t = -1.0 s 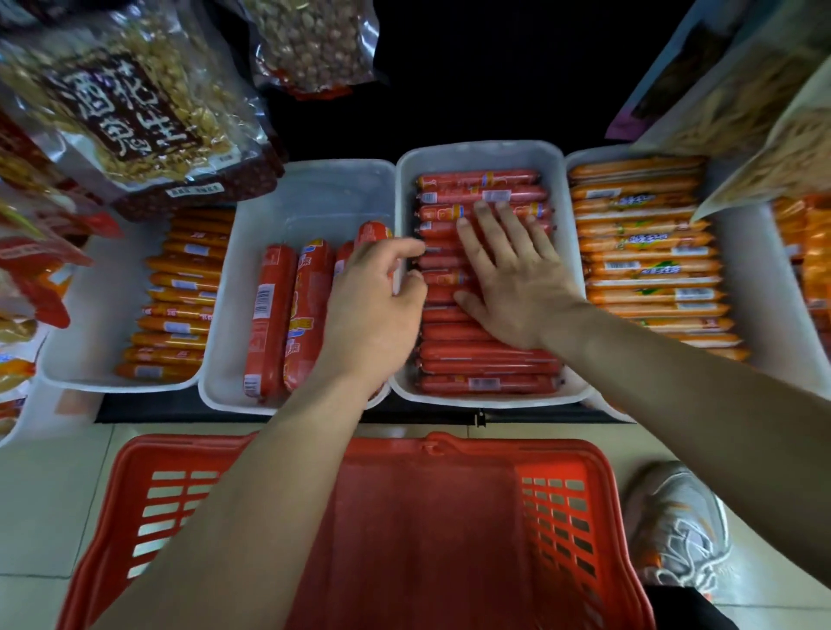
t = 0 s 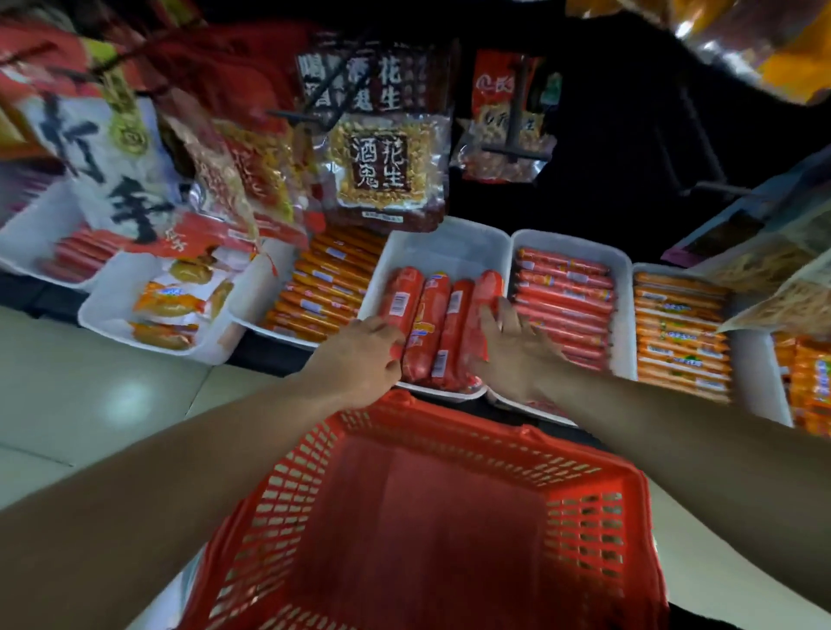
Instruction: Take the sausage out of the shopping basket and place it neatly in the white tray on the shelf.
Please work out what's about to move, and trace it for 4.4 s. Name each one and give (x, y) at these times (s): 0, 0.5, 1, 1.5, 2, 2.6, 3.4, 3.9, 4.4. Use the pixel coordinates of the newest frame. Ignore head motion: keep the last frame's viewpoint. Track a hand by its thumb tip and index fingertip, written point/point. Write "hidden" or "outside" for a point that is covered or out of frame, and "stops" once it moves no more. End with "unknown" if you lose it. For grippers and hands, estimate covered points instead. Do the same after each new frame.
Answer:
thick red sausage: (425, 327) (424, 322) (415, 318) stops
thick red sausage: (480, 327) (475, 329) (474, 328) (477, 328) (475, 330) (468, 334) (469, 340) stops
left hand: (399, 359)/(401, 336) (427, 357)/(442, 327) (429, 336)/(417, 310) (448, 349)/(460, 313) (455, 351)/(449, 312) (436, 348)/(449, 308) (386, 315)/(376, 278) (380, 315)/(370, 274) (381, 322)/(369, 276)
right hand: (462, 358)/(479, 301) (452, 354)/(470, 300) (454, 351)/(472, 302) (458, 350)/(473, 300) (468, 344)/(477, 306) (454, 348)/(463, 300) (404, 276)/(429, 279) (379, 275)/(403, 270) (430, 282)/(455, 273)

